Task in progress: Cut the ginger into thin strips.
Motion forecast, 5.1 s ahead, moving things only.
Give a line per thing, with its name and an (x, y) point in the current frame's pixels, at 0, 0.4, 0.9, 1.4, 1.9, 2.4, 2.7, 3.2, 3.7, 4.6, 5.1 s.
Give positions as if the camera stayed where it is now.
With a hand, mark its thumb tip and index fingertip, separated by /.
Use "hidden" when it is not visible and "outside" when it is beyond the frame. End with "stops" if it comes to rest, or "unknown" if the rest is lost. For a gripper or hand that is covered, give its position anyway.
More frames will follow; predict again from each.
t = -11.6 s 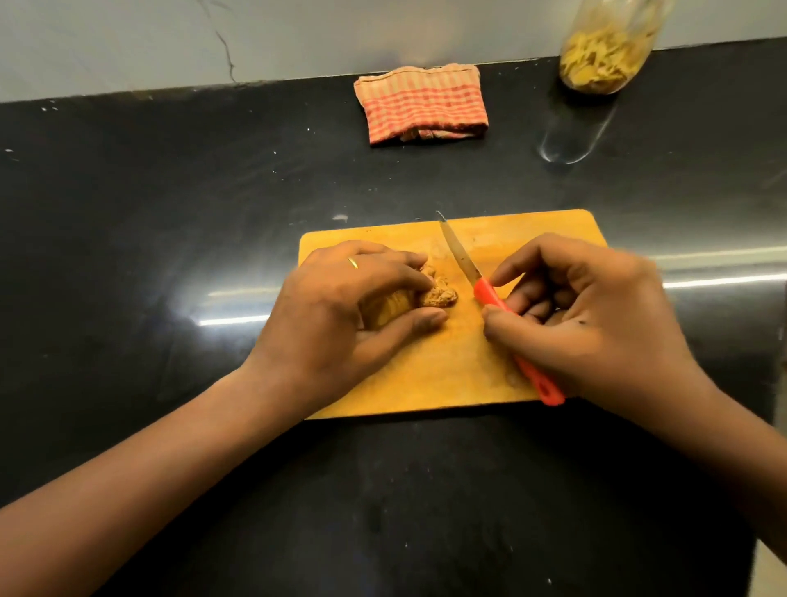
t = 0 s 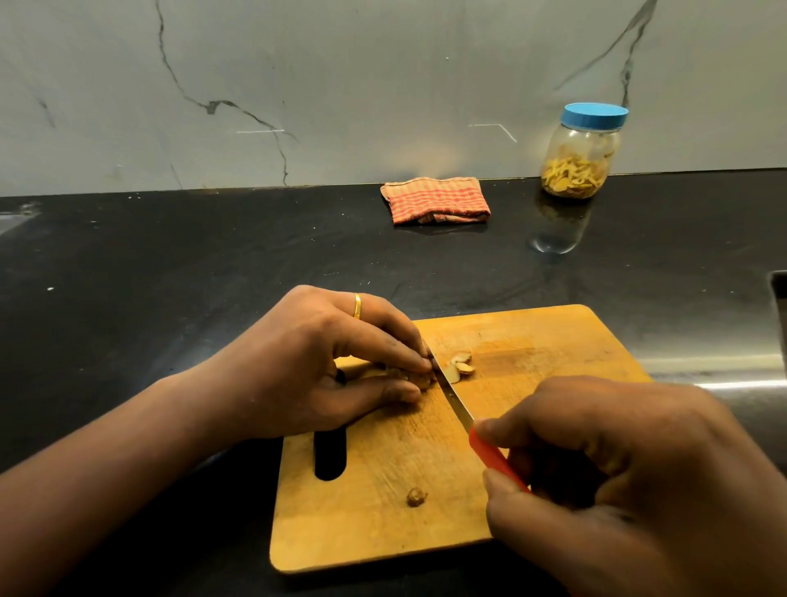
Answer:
red-handled knife: (481, 441) (465, 431) (472, 440) (480, 450) (453, 421) (486, 438) (470, 430) (460, 433) (441, 421) (463, 429) (453, 449)
left hand: (417, 390)/(435, 367) (418, 392)/(434, 369) (414, 393)/(426, 365) (413, 392)/(428, 365) (413, 392)/(425, 365) (409, 394)/(422, 364) (403, 393)/(420, 361) (404, 394)/(419, 364) (405, 396)/(417, 369) (397, 393)/(399, 364) (408, 397)/(424, 372)

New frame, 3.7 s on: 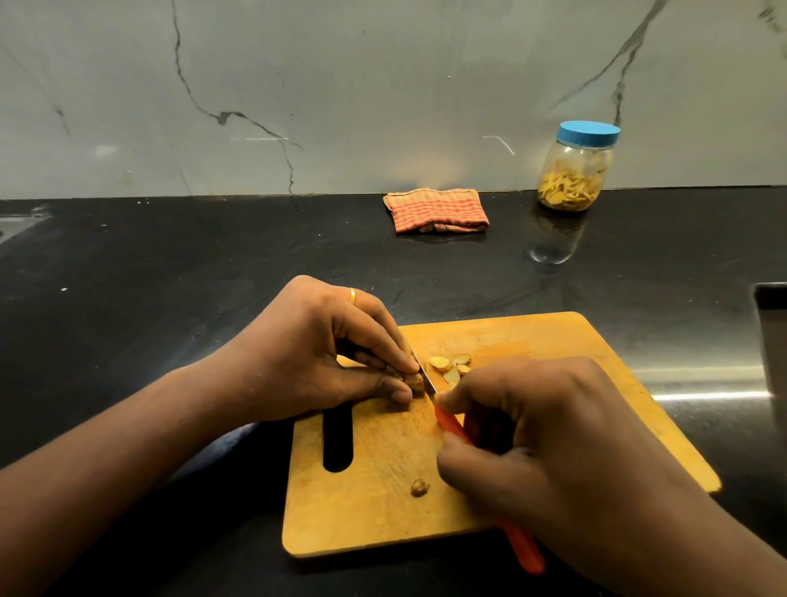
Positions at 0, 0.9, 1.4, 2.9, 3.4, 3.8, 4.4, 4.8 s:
red-handled knife: (444, 416) (464, 423) (455, 441) (452, 439) (443, 438) (433, 421) (449, 431) (465, 411)
left hand: (409, 394)/(420, 369) (401, 391)/(403, 364) (412, 395)/(426, 371) (404, 393)/(412, 371) (407, 392)/(414, 370) (407, 392)/(412, 375) stops
right hand: (427, 455)/(426, 429) (457, 480)/(446, 441) (450, 496)/(439, 466) (443, 503)/(430, 460) (434, 496)/(427, 460) (421, 464)/(416, 434) (444, 482)/(435, 452) (459, 465)/(448, 429)

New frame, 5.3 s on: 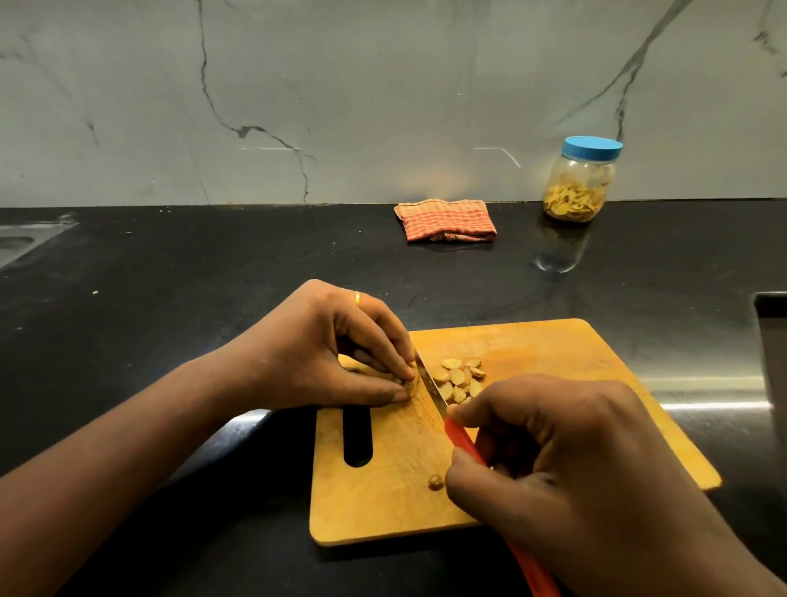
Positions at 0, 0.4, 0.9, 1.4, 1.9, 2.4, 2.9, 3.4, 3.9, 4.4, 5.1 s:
red-handled knife: (455, 430) (451, 434) (453, 436) (441, 419) (466, 450) (450, 434) (441, 431) (446, 436) (452, 441) (459, 430) (453, 428)
left hand: (401, 392)/(412, 376) (416, 400)/(420, 376) (412, 391)/(422, 377) (416, 394)/(418, 381) (414, 393)/(415, 381) (411, 392)/(420, 378) (409, 393)/(417, 377) (411, 393)/(415, 379) (407, 391)/(415, 375) (404, 392)/(414, 378) (399, 398)/(408, 377)
right hand: (445, 474)/(433, 441) (440, 482)/(431, 450) (440, 485)/(426, 459) (415, 451)/(423, 430) (463, 497)/(452, 470) (443, 489)/(437, 460) (424, 472)/(426, 445) (410, 452)/(425, 438) (443, 492)/(443, 468) (452, 476)/(444, 445) (444, 480)/(434, 445)

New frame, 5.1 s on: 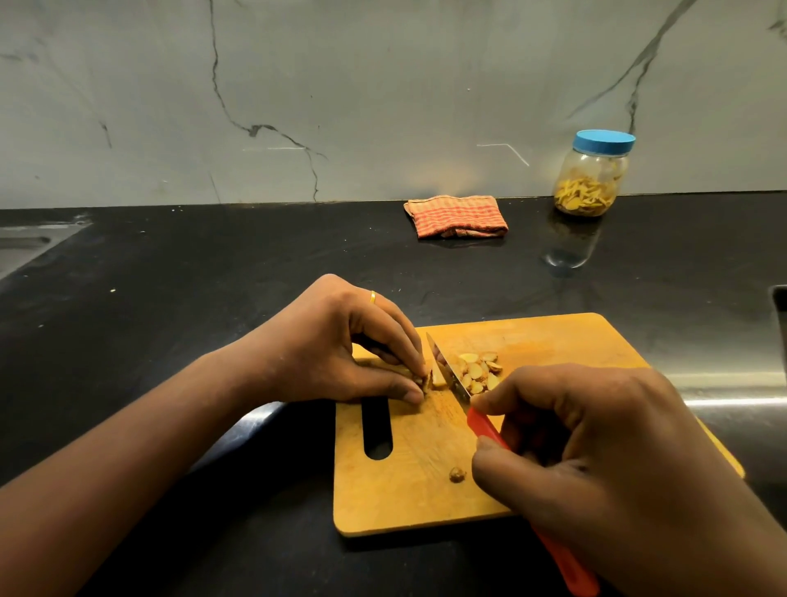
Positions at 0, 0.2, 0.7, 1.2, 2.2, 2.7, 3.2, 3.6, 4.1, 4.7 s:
red-handled knife: (477, 420) (468, 424) (456, 431) (444, 420) (494, 430) (494, 432) (512, 416) (506, 499) (485, 535) (645, 428)
ginger root piece: (425, 383) (434, 384) (428, 387) (426, 386) (420, 386) (422, 384) (424, 396) (429, 459) (401, 488) (401, 488)
small ginger nub: (456, 474) (456, 474) (456, 474) (456, 474) (456, 474) (456, 474) (456, 474) (457, 479) (433, 511) (433, 511)
left hand: (418, 391)/(426, 370) (427, 390)/(431, 372) (423, 386)/(435, 370) (424, 387)/(430, 374) (417, 401)/(437, 378) (414, 394)/(440, 375) (411, 400)/(429, 380) (404, 401)/(417, 382) (442, 382)/(452, 355) (489, 393)/(515, 344)
right hand: (470, 470)/(458, 436) (456, 474)/(451, 441) (442, 473)/(440, 451) (409, 428)/(415, 402) (493, 485)/(479, 448) (494, 490)/(480, 450) (535, 450)/(493, 431) (534, 542)/(488, 514) outside/(469, 571) (658, 476)/(628, 428)

